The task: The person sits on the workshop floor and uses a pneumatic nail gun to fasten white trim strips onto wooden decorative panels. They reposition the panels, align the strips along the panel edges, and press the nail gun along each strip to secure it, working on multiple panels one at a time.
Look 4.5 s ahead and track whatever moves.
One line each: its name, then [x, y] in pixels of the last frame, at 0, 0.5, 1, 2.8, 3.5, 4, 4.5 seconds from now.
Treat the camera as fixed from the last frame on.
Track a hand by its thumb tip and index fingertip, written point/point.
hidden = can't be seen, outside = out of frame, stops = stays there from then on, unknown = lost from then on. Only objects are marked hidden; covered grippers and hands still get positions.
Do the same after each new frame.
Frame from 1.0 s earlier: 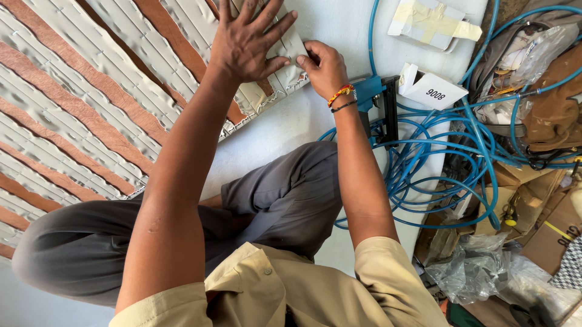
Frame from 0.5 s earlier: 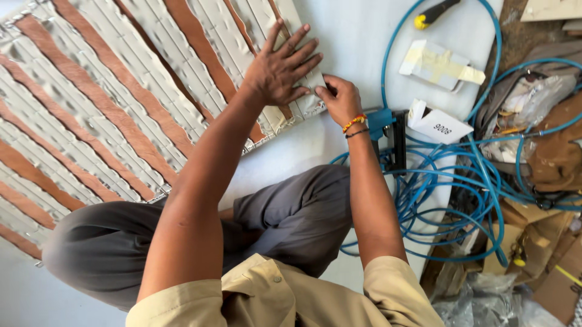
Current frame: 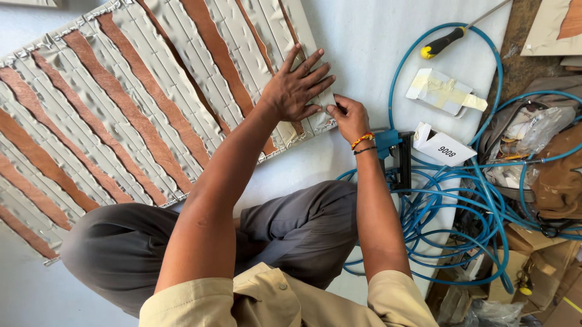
blue pneumatic nail gun: [389, 148] [389, 148] [389, 148] [378, 157] [355, 153] [385, 142] [395, 69]
white trim strip: [309, 64] [320, 94] [323, 105] hidden [344, 107] [337, 90] [324, 51]
left hand: [323, 110]/[333, 76] [319, 110]/[324, 78] [315, 110]/[320, 82] unknown
right hand: [329, 106]/[328, 97] [329, 118]/[337, 109] [313, 140]/[328, 125] [366, 179]/[373, 174] [347, 173]/[355, 174] [366, 165]/[371, 164] [364, 106]/[368, 108]

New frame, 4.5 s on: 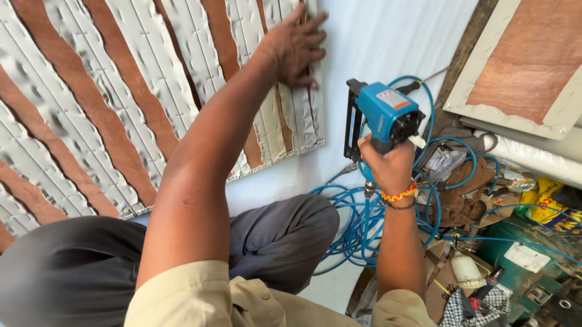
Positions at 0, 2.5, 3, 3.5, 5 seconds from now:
blue pneumatic nail gun: [384, 111] [347, 76] stops
white trim strip: [314, 73] hidden [318, 73] [318, 99] [305, 92]

